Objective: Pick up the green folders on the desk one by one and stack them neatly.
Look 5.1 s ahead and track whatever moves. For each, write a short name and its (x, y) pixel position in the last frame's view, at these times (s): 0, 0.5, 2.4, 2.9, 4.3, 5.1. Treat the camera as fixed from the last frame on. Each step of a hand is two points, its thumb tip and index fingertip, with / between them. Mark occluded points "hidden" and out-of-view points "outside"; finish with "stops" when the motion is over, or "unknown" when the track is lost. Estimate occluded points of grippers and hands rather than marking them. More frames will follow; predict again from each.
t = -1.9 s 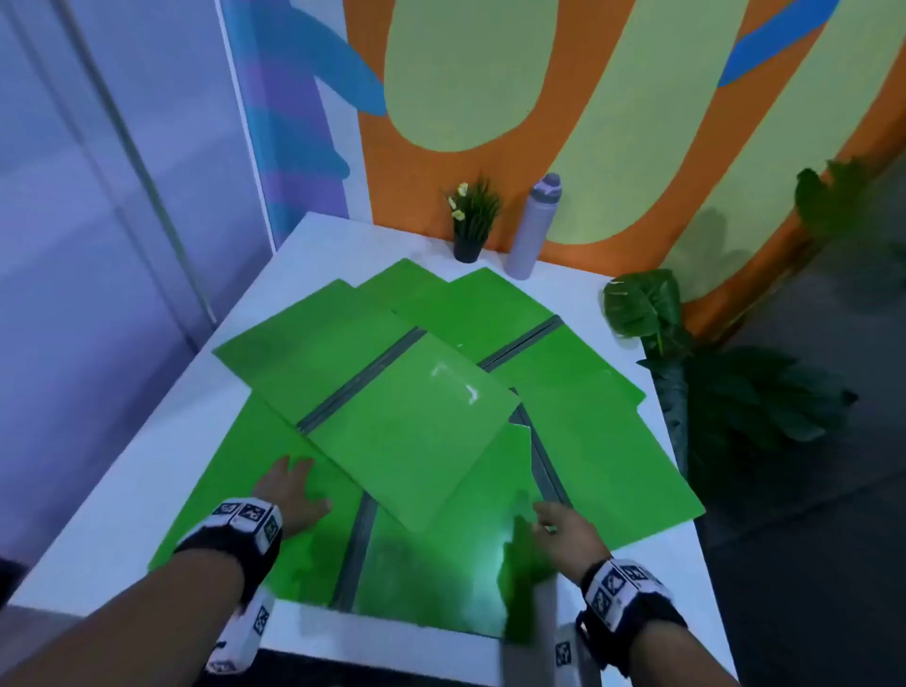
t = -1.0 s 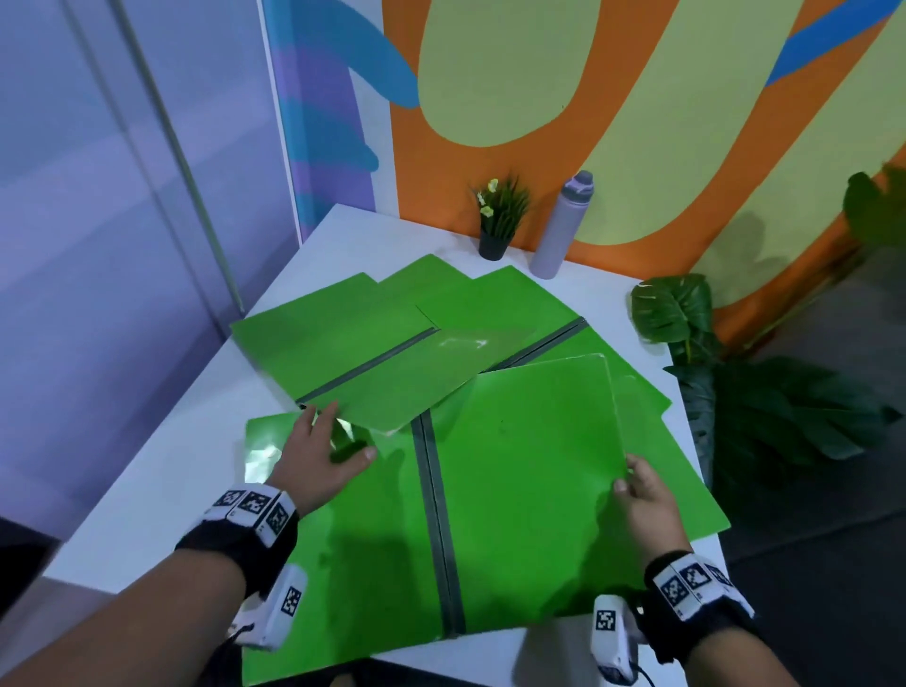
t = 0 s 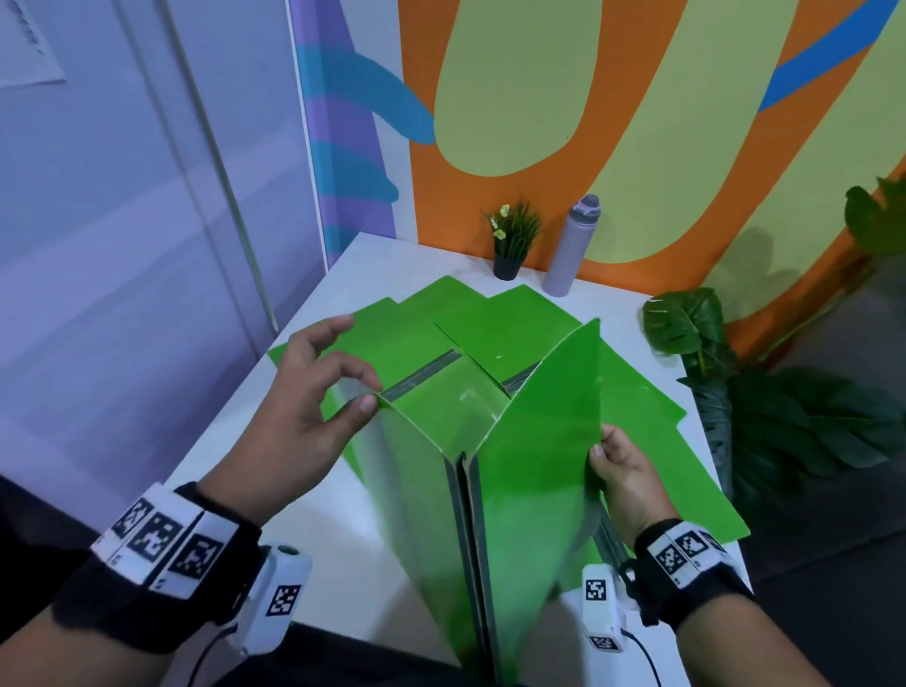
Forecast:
green folder with grey spine: (474, 510) (487, 471) hidden (502, 408) (403, 470) hidden
green folder with grey spine: (411, 371) (411, 371) (390, 373) (390, 403) hidden hidden
green folder with grey spine: (672, 475) (672, 475) (672, 475) (672, 475) (575, 452) (424, 407)
left hand: (379, 403)/(382, 388) (415, 484)/(426, 384) (295, 383)/(293, 381) (387, 455)/(387, 426) (336, 455)/(324, 438) (335, 443)/(326, 402)

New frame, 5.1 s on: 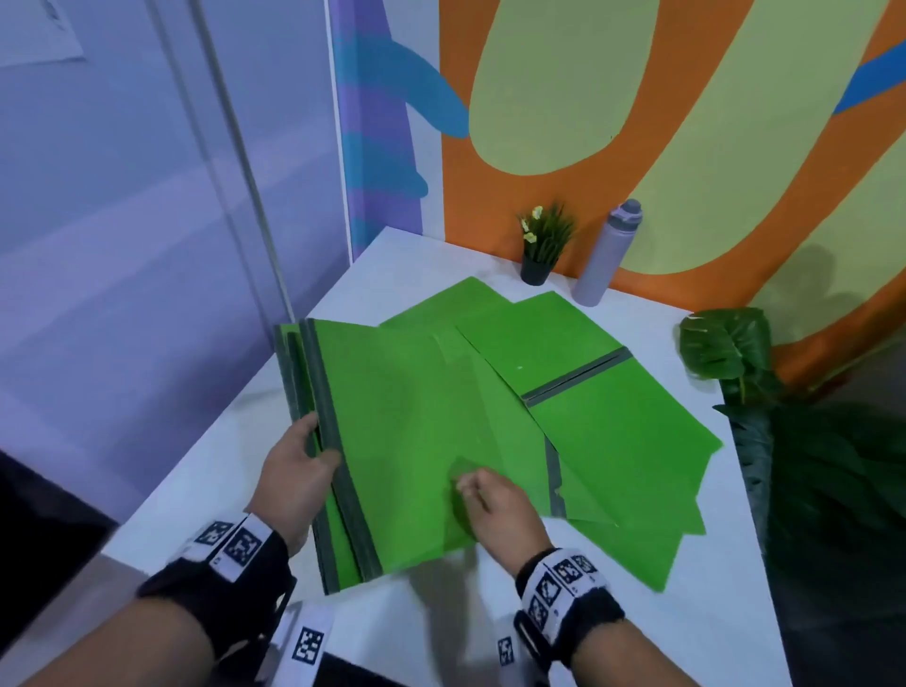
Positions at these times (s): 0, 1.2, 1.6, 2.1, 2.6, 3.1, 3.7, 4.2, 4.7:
green folder with grey spine: (425, 439) (485, 466) (554, 492) (584, 534) (586, 540) (562, 495) (484, 473) (375, 483) (340, 505)
green folder with grey spine: (578, 375) (578, 375) (578, 375) (578, 375) (537, 436) (434, 456) hidden hidden hidden
green folder with grey spine: hidden (426, 643) (426, 643) (426, 643) (426, 643) (426, 643) (426, 643) (426, 643) (509, 539)
left hand: (335, 454)/(330, 408) (394, 460)/(419, 423) (471, 473)/(480, 409) (423, 506)/(420, 479) (451, 456)/(447, 435) (339, 370)/(326, 379) (358, 496)/(381, 482) (301, 473)/(298, 472) (265, 506)/(250, 504)
right hand: (458, 486)/(455, 494) (560, 493)/(583, 478) (634, 522)/(661, 511) (673, 550)/(671, 527) (676, 568)/(672, 540) (641, 523)/(670, 511) (572, 500)/(598, 476) (527, 497)/(529, 475) (514, 573)/(529, 565)

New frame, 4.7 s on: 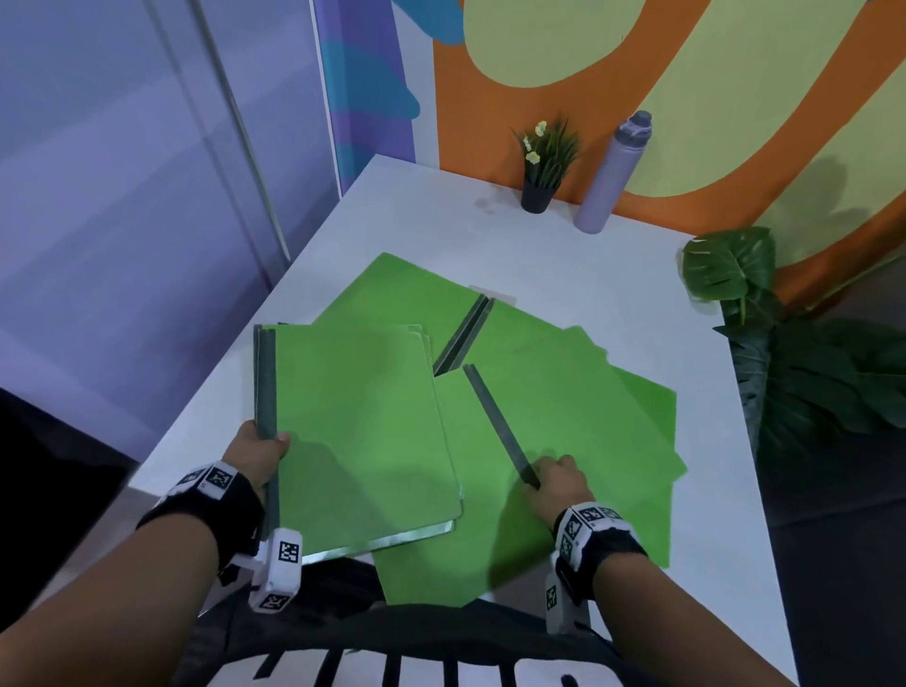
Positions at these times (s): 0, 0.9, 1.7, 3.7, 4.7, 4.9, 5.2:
green folder with grey spine: (357, 432) (384, 376) (343, 348) hidden hidden hidden hidden
green folder with grey spine: (524, 453) (535, 400) (567, 375) (575, 461) (552, 399) (519, 435) (468, 447)
green folder with grey spine: (460, 333) (460, 333) (460, 333) (488, 321) (434, 370) (410, 415) hidden
left hand: (284, 436)/(268, 435) (318, 389)/(307, 387) (282, 358)/(267, 343) (443, 393)/(427, 385) (357, 423)/(352, 410) (376, 464)/(372, 454) (407, 464)/(389, 461)
right hand: (527, 486)/(540, 479) (584, 440)/(584, 413) (684, 328)/(671, 298) (653, 453)/(667, 443) (635, 420)/(648, 413) (603, 441)/(619, 432) (555, 440)/(564, 431)

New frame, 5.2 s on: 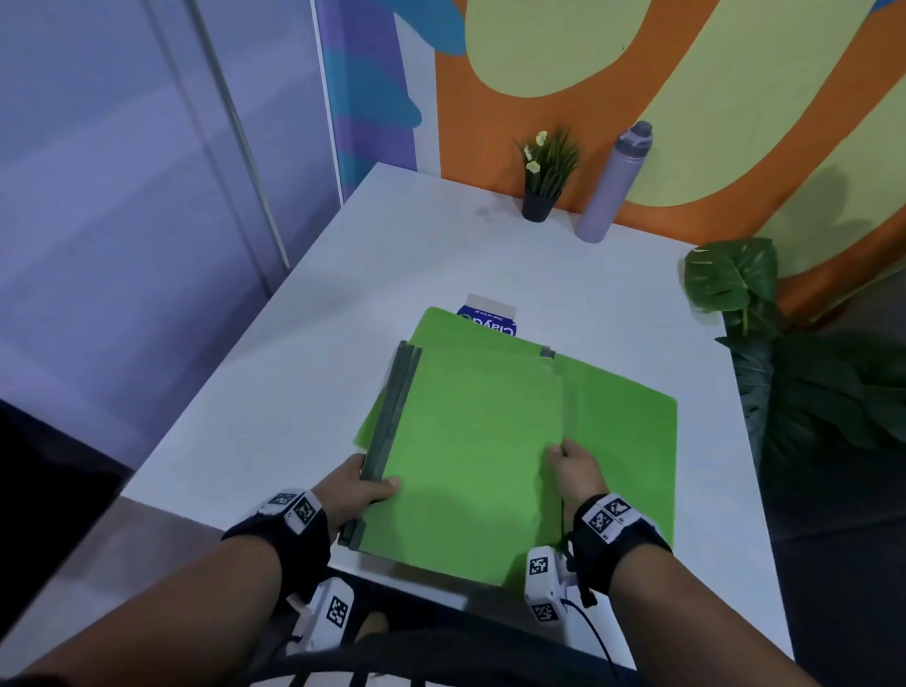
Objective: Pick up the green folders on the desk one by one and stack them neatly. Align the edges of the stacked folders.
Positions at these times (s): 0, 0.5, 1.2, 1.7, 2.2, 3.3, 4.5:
green folder with grey spine: (464, 460) (428, 440) (328, 324) (343, 324) hidden hidden hidden
green folder with grey spine: (609, 418) (540, 413) (516, 306) (479, 319) (485, 367) (495, 411) (457, 410)
left hand: (402, 476)/(384, 472) (368, 454)/(353, 442) (276, 368)/(258, 354) (331, 369)/(328, 354) (380, 374)/(402, 372) (401, 431)/(399, 364) (381, 384)/(382, 345)
right hand: (553, 452)/(563, 443) (617, 505)/(665, 511) (631, 332)/(628, 300) (563, 356)/(562, 332) (552, 413)/(553, 386) (577, 412)/(592, 360) (507, 362)/(499, 310)

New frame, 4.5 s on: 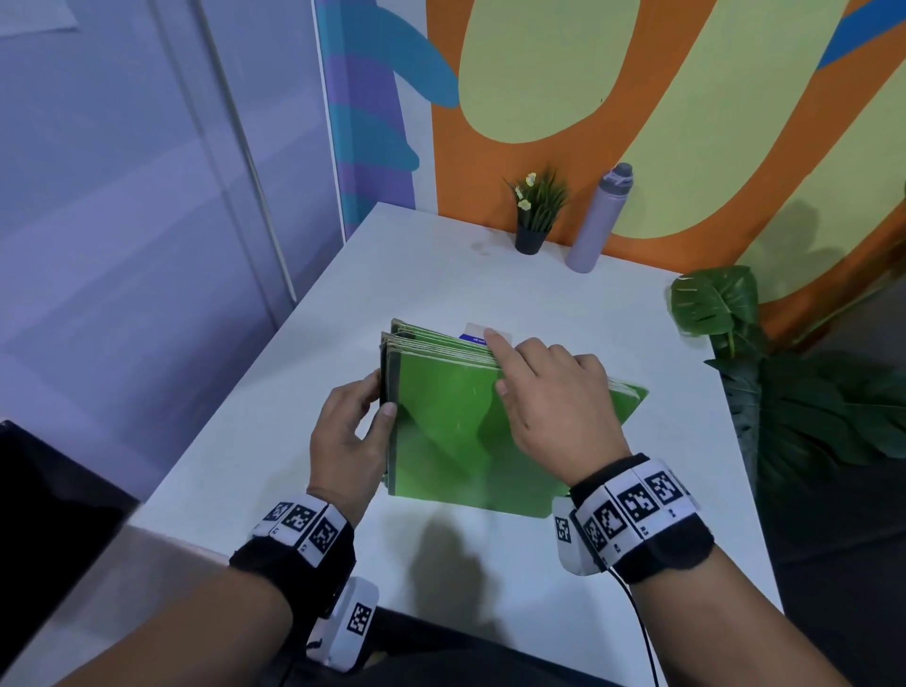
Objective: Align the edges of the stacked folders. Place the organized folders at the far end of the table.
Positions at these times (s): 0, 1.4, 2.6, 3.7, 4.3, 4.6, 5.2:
green folder with grey spine: (460, 428) (461, 427) (457, 431) (488, 429) (489, 427) (481, 376) (492, 349)
left hand: (388, 406)/(389, 369) (392, 378)/(395, 359) (387, 377)/(387, 366) (423, 420)/(404, 371) (424, 413)/(406, 375) (405, 360)/(387, 333) (427, 383)/(408, 377)
right hand: (505, 382)/(497, 335) (509, 391)/(488, 356) (507, 398)/(466, 344) (572, 439)/(573, 391) (572, 424)/(573, 400) (561, 421)/(559, 408) (580, 376)/(568, 372)

